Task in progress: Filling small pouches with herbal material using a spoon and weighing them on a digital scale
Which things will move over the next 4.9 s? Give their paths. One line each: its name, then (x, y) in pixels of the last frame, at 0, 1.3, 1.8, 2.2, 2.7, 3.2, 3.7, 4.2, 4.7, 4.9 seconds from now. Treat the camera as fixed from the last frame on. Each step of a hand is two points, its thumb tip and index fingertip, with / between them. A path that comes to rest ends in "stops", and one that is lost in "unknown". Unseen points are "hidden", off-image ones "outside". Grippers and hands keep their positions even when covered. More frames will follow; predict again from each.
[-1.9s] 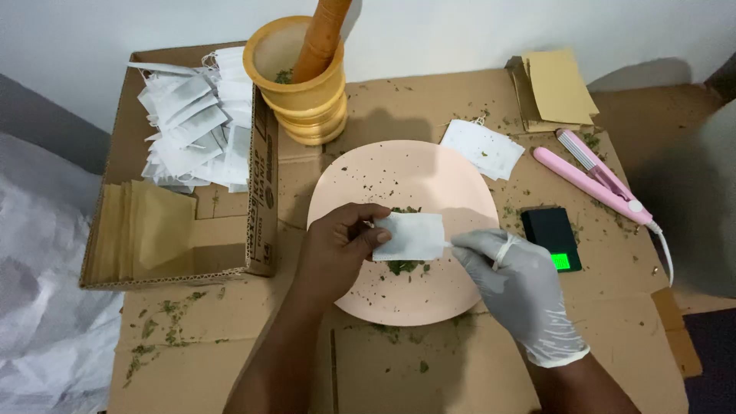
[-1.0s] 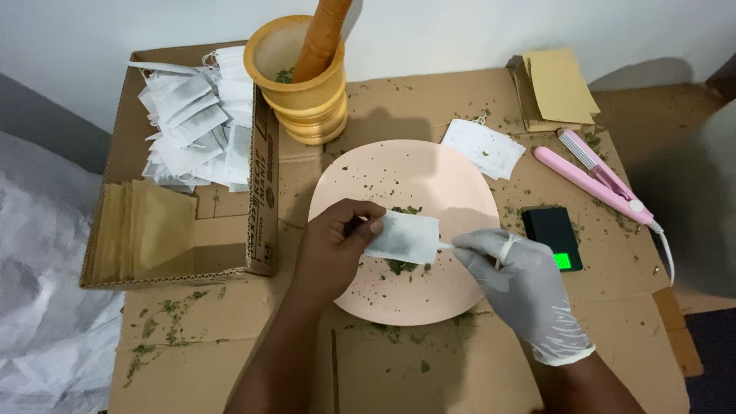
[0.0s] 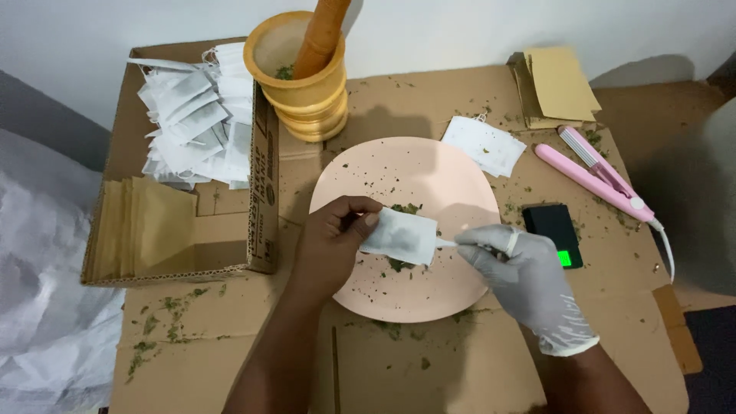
white filter pouch with drawstring: (401, 236) (401, 231) (393, 241) (380, 232) (360, 221) (345, 215) (328, 215) (328, 207) (367, 229) (373, 232)
white plastic spoon: (442, 243) (440, 238) (431, 245) (433, 238) (438, 233) (438, 231) (440, 224) stops
left hand: (372, 213)/(378, 207) (422, 275)/(401, 192) (389, 251)/(401, 203) (377, 246)/(387, 194) (389, 226)/(371, 178) (381, 223)/(363, 178) (368, 220)/(368, 179) (358, 208)/(346, 173) (393, 231)/(367, 175) (396, 234)/(378, 180)
right hand: (462, 249)/(456, 237) (461, 247)/(457, 239) (457, 254)/(447, 244) (465, 247)/(459, 236) (468, 244)/(461, 228) (468, 243)/(462, 235) (476, 243)/(474, 228) (489, 235)/(476, 212) (472, 242)/(471, 230) (477, 239)/(475, 227)

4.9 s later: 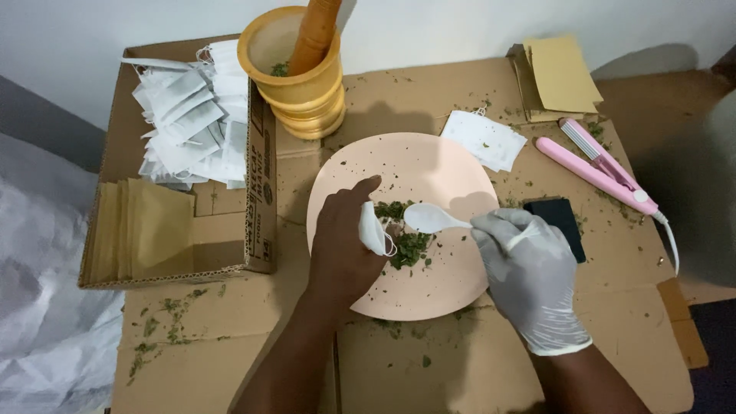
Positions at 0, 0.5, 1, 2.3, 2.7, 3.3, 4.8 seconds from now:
white filter pouch with drawstring: (371, 230) (370, 224) (383, 233) (425, 269) (411, 244) (414, 246) (367, 207)
white plastic spoon: (442, 221) (443, 226) (428, 232) (408, 221) stops
left hand: (395, 231)/(376, 177) (400, 227)/(374, 173) (410, 238)/(391, 182) (446, 295)/(459, 213) (407, 267)/(449, 208) (413, 241)/(436, 220) (357, 199)/(358, 194)
right hand: (477, 236)/(475, 223) (473, 235)/(468, 226) (441, 245)/(447, 229) (441, 262)/(439, 262) (421, 269)/(418, 252) (444, 263)/(447, 231) (443, 240)/(451, 232)

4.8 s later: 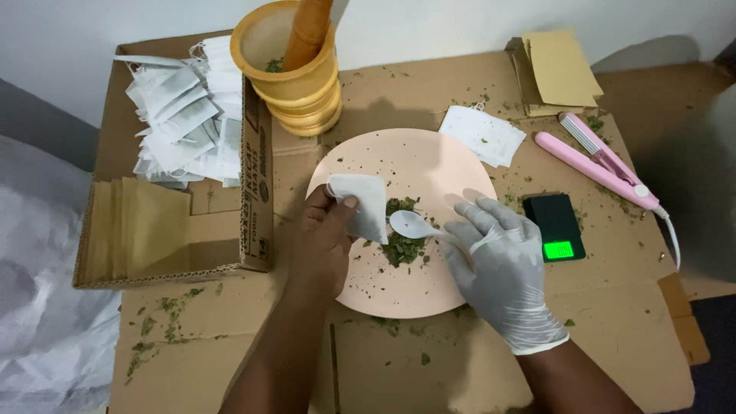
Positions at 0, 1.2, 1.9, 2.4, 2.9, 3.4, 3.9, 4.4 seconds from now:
white filter pouch with drawstring: (362, 205) (380, 208) stops
white plastic spoon: (423, 229) (423, 229) (427, 230) (427, 227) (430, 221) (430, 221) (430, 227) (513, 188)
left hand: (352, 196)/(353, 192) (374, 202)/(379, 203) (373, 209)/(379, 201) (375, 207)/(372, 195) (371, 206)/(377, 205) (351, 203)/(374, 198) (377, 208)/(381, 203) (371, 212)/(375, 210)
right hand: (440, 238)/(448, 230) (443, 240)/(450, 231) (445, 236)/(456, 236) (445, 234)/(456, 234) (458, 231)/(462, 230) (459, 234)/(464, 229) (457, 238)/(460, 235) (541, 210)/(543, 200)

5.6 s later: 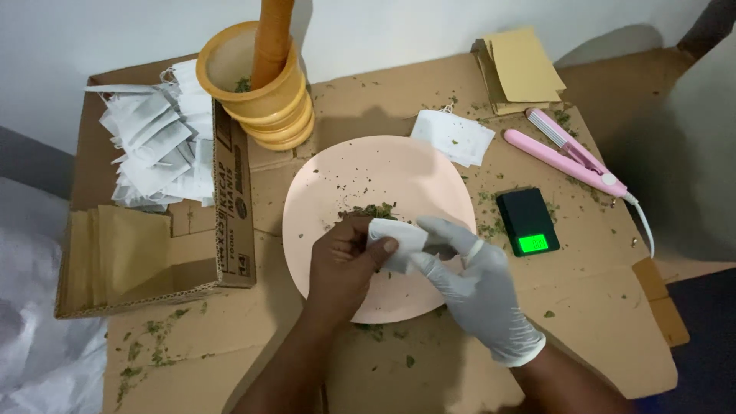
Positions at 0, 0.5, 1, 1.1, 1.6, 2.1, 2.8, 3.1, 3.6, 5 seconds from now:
white filter pouch with drawstring: (398, 241) (498, 206) (530, 199) (529, 200) (527, 201) (527, 201) (525, 202) (517, 191) (406, 245) (356, 218)
left hand: (392, 242)/(388, 230) (356, 238)/(357, 224) (346, 228)/(340, 208) (347, 227)/(339, 204) (349, 229)/(342, 208) (352, 228)/(344, 206) (351, 231)/(346, 209) (369, 235)/(365, 213) (409, 261)/(396, 219) (354, 229)/(333, 203)
right hand: (415, 258)/(421, 222) (524, 211)/(534, 171) (553, 195)/(557, 162) (553, 196)/(556, 164) (582, 183)/(591, 155) (586, 183)/(592, 156) (543, 188)/(548, 160) (530, 192)/(545, 157) (433, 253)/(445, 211) (578, 197)/(547, 183)

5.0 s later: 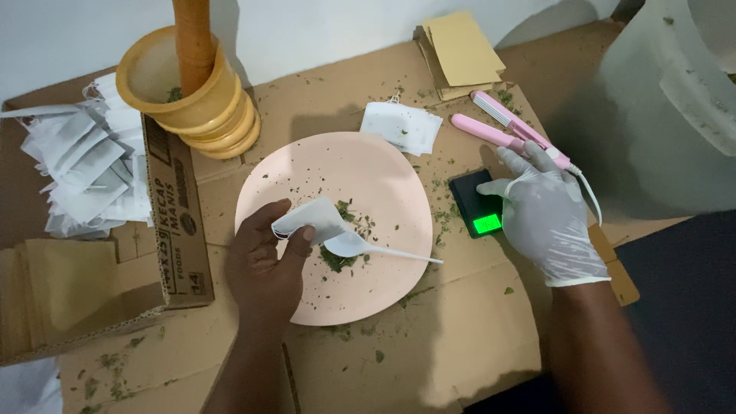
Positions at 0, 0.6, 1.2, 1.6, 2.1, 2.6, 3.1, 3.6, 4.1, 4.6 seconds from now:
white filter pouch with drawstring: (312, 220) (309, 221) (312, 222) (312, 223) (314, 223) (346, 234) (357, 240) (446, 175) (479, 181) (480, 183)
left hand: (310, 231)/(284, 207) (309, 236)/(279, 209) (309, 234)/(288, 210) (311, 235)/(286, 208) (311, 235)/(286, 208) (339, 246)/(320, 219) (353, 254)/(333, 224) (343, 249)/(325, 210) (341, 249)/(320, 206) (334, 244)/(315, 207)
right hand: (528, 174)/(499, 164) (512, 191)/(491, 179) (512, 215)/(501, 182) (510, 216)/(500, 182) (508, 216)/(497, 182) (396, 253)/(391, 215) (388, 251)/(386, 218) (467, 195)/(473, 152) (501, 188)/(506, 145) (533, 170)/(525, 144)

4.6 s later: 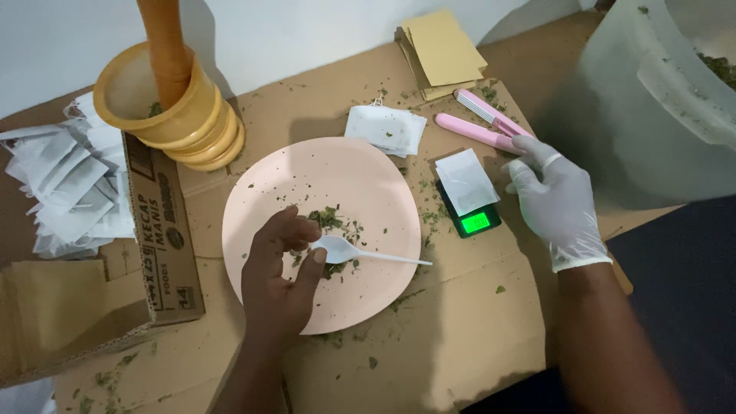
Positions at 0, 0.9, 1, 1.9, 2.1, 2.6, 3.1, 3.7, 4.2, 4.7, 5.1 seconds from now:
white filter pouch with drawstring: (466, 181) (466, 181) (466, 181) (466, 181) (466, 181) (466, 181) (465, 183) (448, 177) (345, 229) (303, 226) (259, 214)
left hand: (318, 251)/(296, 215) (316, 249)/(297, 213) (317, 248)/(297, 214) (319, 250)/(303, 217) (320, 251)/(303, 217) (318, 249)/(309, 227) (317, 248)/(304, 219) (317, 247)/(309, 221) (337, 257)/(311, 208) (289, 238)/(278, 223) (248, 219)/(240, 210)
right hand: (517, 166)/(509, 141) (514, 168)/(498, 147) (514, 170)/(500, 148) (515, 168)/(498, 147) (510, 168)/(498, 145) (485, 174)/(494, 149) (486, 175)/(491, 150) (479, 177)/(480, 149) (377, 235)/(386, 194) (361, 242)/(358, 209) (375, 262)/(377, 244)

